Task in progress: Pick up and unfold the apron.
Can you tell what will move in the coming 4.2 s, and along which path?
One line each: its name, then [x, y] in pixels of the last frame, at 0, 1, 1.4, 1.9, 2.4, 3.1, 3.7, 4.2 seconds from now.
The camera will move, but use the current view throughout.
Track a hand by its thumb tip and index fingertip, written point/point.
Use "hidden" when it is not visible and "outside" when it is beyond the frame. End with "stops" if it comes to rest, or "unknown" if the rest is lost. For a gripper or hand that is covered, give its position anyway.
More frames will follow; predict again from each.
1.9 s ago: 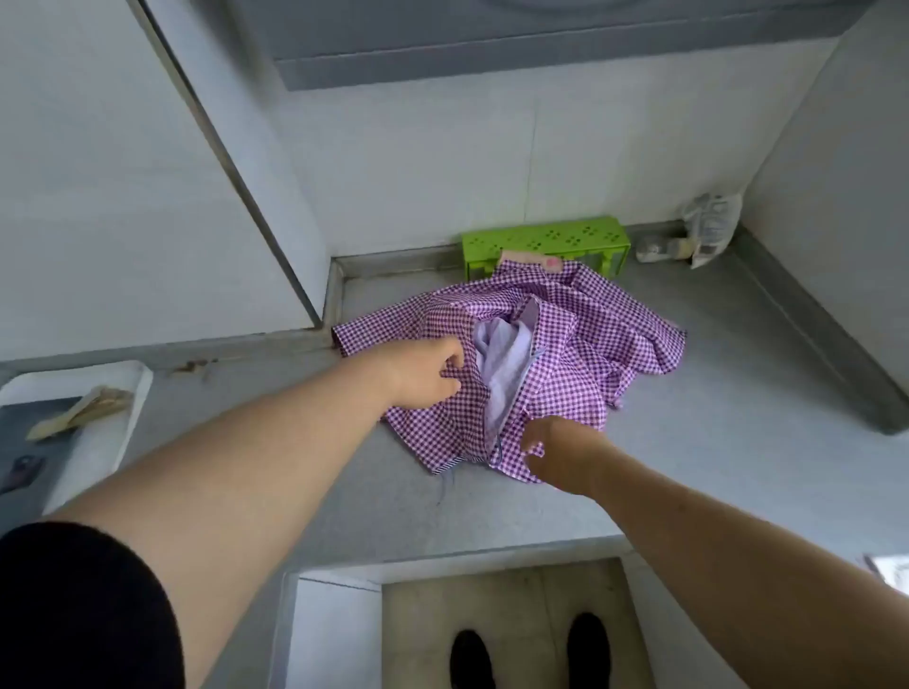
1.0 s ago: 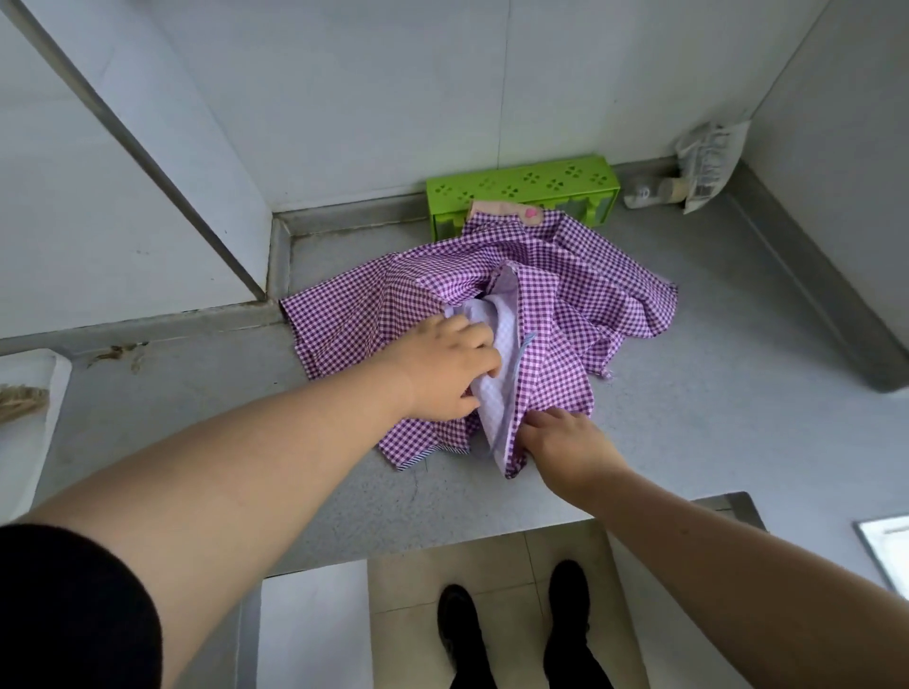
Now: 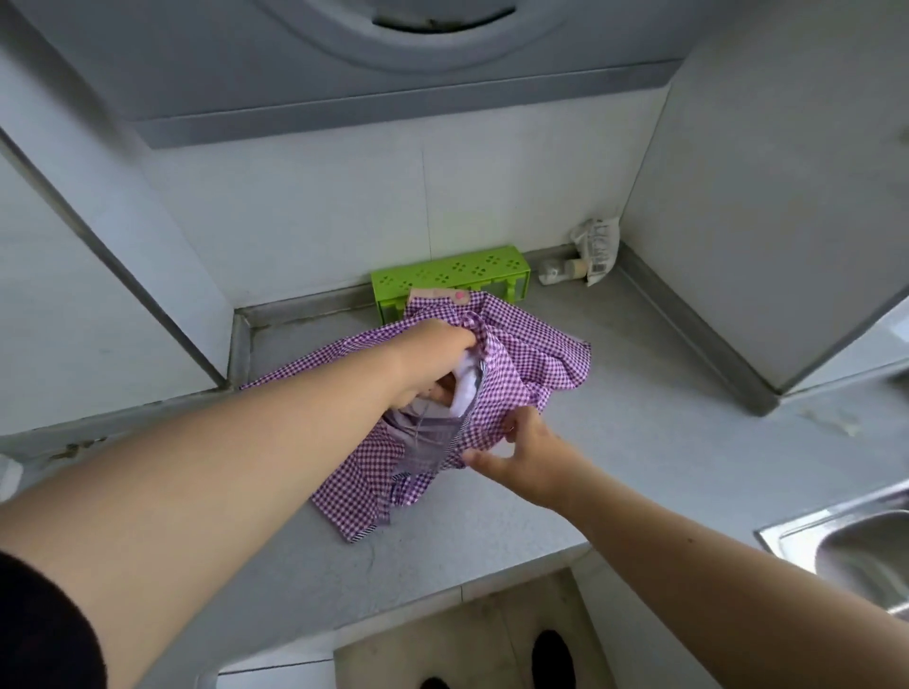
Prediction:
purple gingham apron: [440, 405] [422, 426] [452, 442] [484, 464] [599, 440] [614, 637] outside outside
left hand: [470, 362]/[462, 385] [382, 225]/[421, 199] [466, 80]/[475, 103] outside outside/[20, 101] [555, 393]/[412, 219] [509, 428]/[461, 427] [402, 427]/[409, 379]
right hand: [458, 448]/[503, 417] [398, 181]/[387, 205] [473, 145]/[489, 217] [517, 439]/[508, 406] [733, 226]/[710, 238] [815, 301]/[723, 363] [582, 457]/[538, 482] [479, 642]/[473, 546]

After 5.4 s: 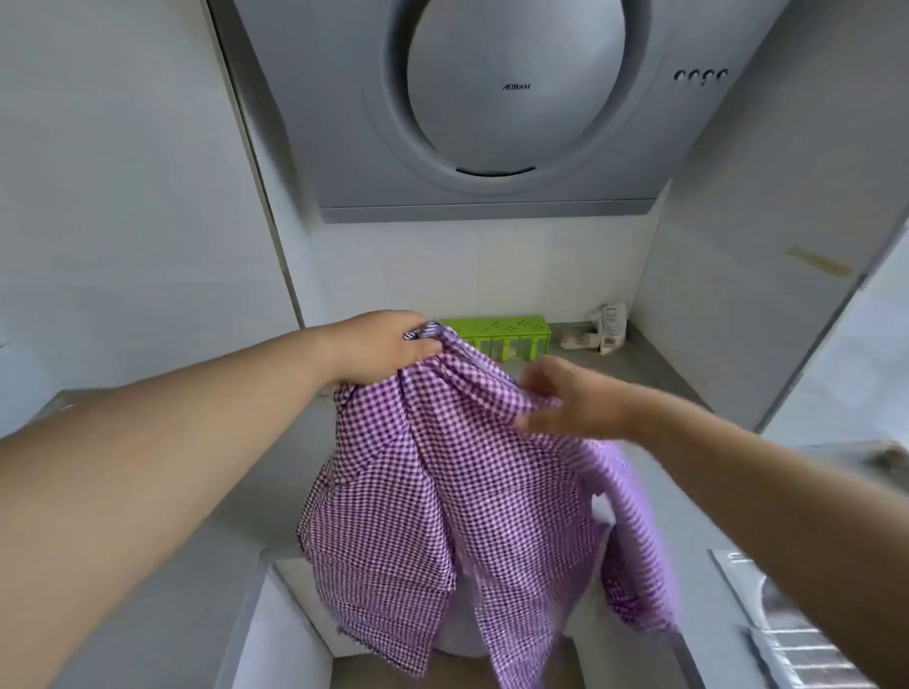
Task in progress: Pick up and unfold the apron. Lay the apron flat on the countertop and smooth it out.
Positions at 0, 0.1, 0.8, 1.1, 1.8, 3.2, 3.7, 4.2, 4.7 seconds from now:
purple gingham apron: [476, 497] [460, 503] [488, 495] [497, 549] outside [496, 481] [458, 430] [454, 437] [460, 453]
left hand: [440, 339]/[433, 347] [458, 348]/[449, 353] [398, 357]/[394, 384] [408, 456]/[382, 479] [344, 673]/[316, 679] [405, 332]/[400, 340] [387, 316]/[382, 322] [396, 325]/[386, 334] [442, 408]/[445, 395]
right hand: [518, 425]/[525, 399] [501, 426]/[503, 408] [586, 385]/[590, 402] [568, 468]/[576, 483] outside [554, 328]/[559, 336] [516, 319]/[526, 329] [512, 336]/[519, 349] [497, 365]/[502, 373]

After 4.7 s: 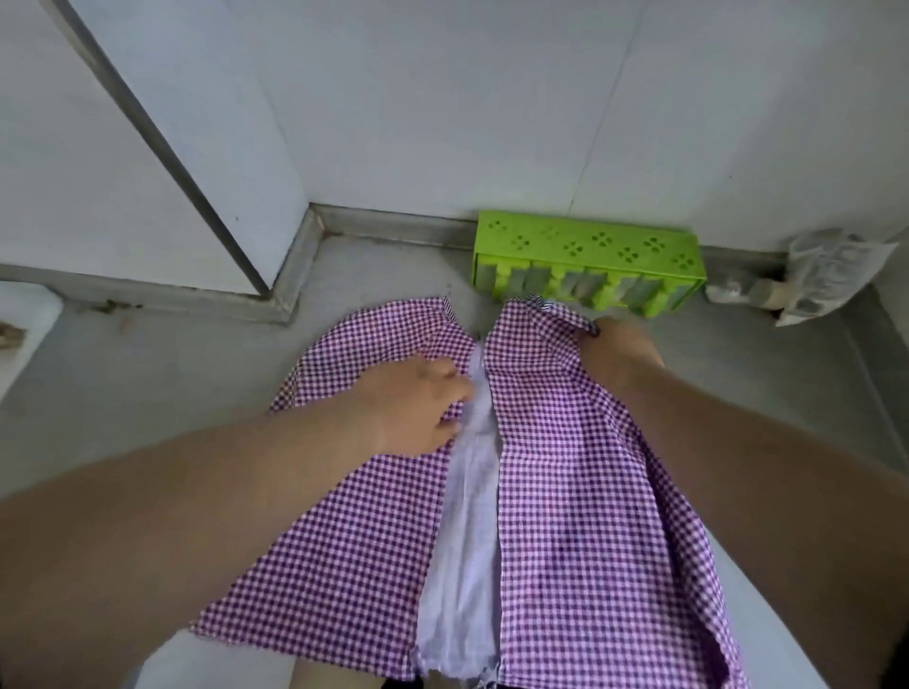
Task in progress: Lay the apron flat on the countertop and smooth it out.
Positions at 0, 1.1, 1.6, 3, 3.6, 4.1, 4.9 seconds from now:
purple gingham apron: [483, 504] [503, 518] [528, 531] [555, 533] [529, 524] [504, 488] [470, 469]
left hand: [465, 429]/[475, 393] [525, 509]/[507, 399] [537, 465]/[570, 414] [605, 540]/[600, 437] [583, 519]/[584, 429] [456, 533]/[451, 416] [358, 444]/[363, 412]
right hand: [583, 335]/[588, 344] [659, 534]/[652, 536] [651, 521]/[682, 534] [789, 552]/[778, 528] [683, 499]/[688, 448] [501, 619]/[465, 595] [418, 540]/[432, 446]

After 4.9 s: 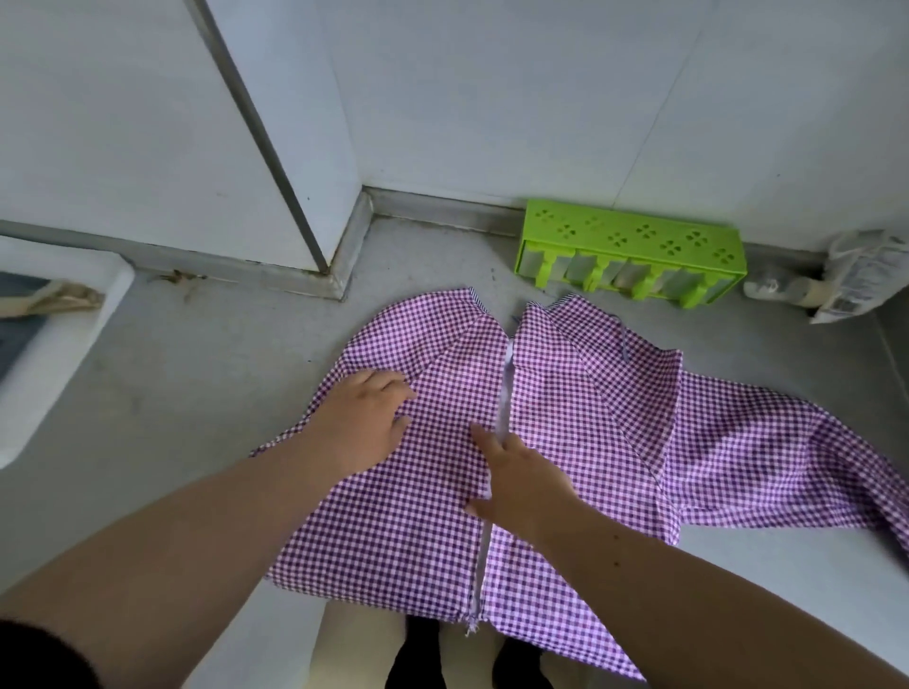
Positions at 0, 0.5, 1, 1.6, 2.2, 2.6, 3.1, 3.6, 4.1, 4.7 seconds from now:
purple gingham apron: [511, 440] [505, 451] [469, 456] [497, 445] [484, 442] [480, 437] [487, 435] [480, 427] [482, 444] [485, 457]
left hand: [409, 413]/[412, 384] [319, 496]/[331, 427] [264, 397]/[269, 396] [285, 450]/[265, 416] [252, 396]/[255, 396] [159, 351]/[136, 330] [266, 434]/[246, 411] [306, 441]/[278, 394] [319, 441]/[299, 381] [350, 451]/[355, 382]
right hand: [462, 502]/[475, 418] [479, 508]/[481, 397] [476, 507]/[479, 394] [417, 459]/[404, 389] [413, 469]/[435, 370] [412, 468]/[434, 367] [410, 468]/[432, 368] [394, 545]/[384, 502] [455, 558]/[441, 554] [487, 544]/[466, 537]

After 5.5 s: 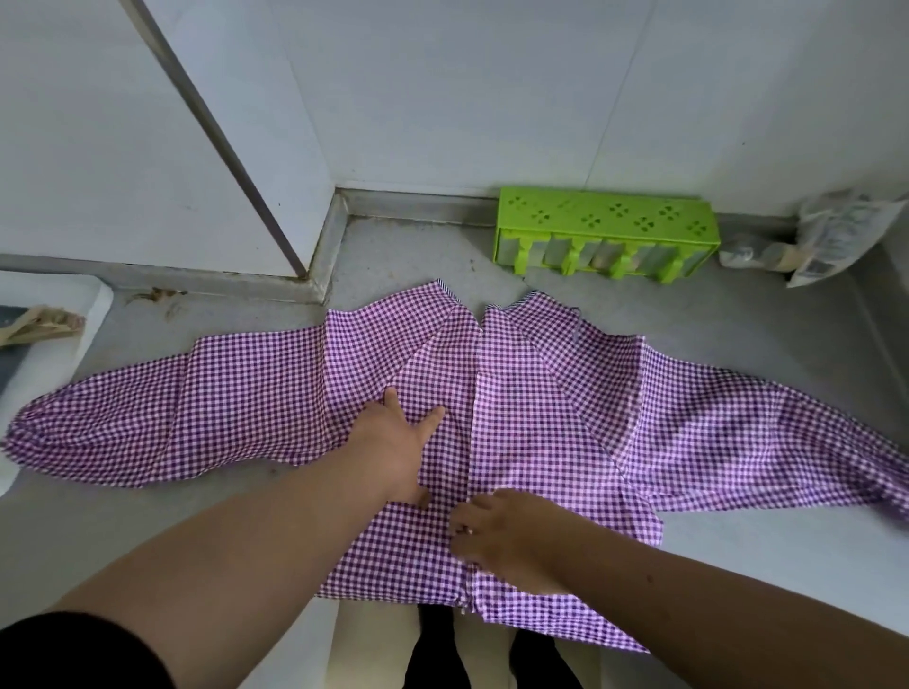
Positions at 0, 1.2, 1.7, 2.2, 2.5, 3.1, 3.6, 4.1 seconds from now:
purple gingham apron: [476, 440] [500, 447] [500, 447] [502, 451] [508, 454] [505, 454] [504, 444] [494, 441]
left hand: [436, 494]/[439, 401] [496, 473]/[483, 381] [490, 468]/[490, 385] [493, 469]/[491, 384] [495, 469]/[491, 383] [496, 469]/[494, 381] [493, 470]/[499, 385] [453, 477]/[479, 386]
right hand: [483, 555]/[464, 550] [635, 448]/[652, 399] [644, 496]/[669, 495] [674, 517]/[658, 528] [632, 576]/[622, 559] [674, 512]/[669, 529] [676, 462]/[698, 419] [507, 582]/[481, 568]

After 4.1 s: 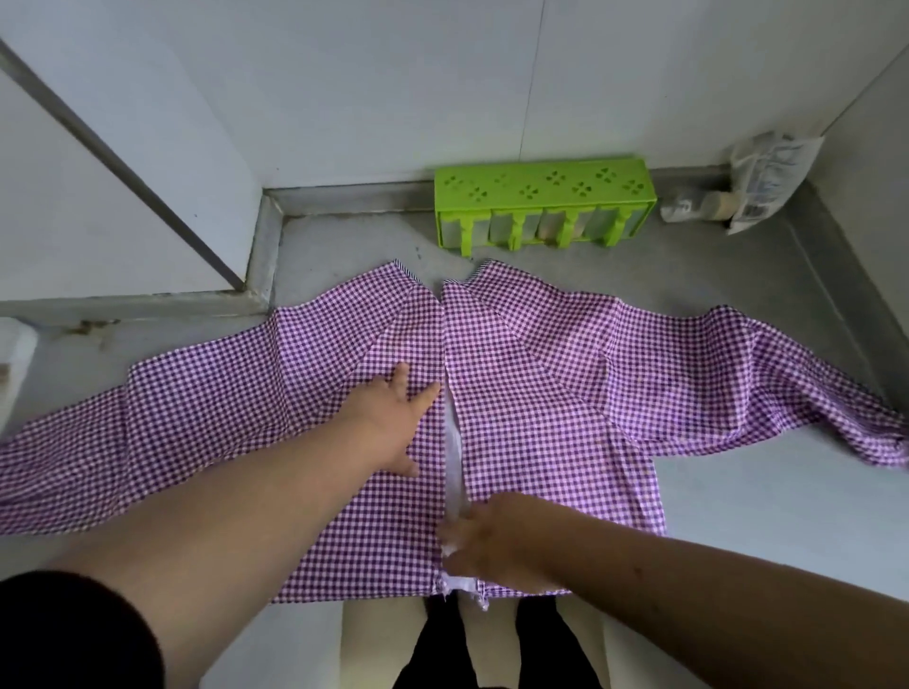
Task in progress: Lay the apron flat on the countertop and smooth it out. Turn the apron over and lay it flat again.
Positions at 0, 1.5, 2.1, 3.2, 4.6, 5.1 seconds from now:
purple gingham apron: [462, 426] [450, 440] [454, 443] [472, 436] [407, 652] [414, 579]
left hand: [422, 470]/[437, 376] [371, 361]/[370, 334] [350, 336]/[327, 338] [357, 268]/[361, 302] unknown
right hand: [484, 565]/[458, 555] [497, 383]/[500, 376] [536, 347]/[546, 334] [598, 325]/[589, 330] unknown

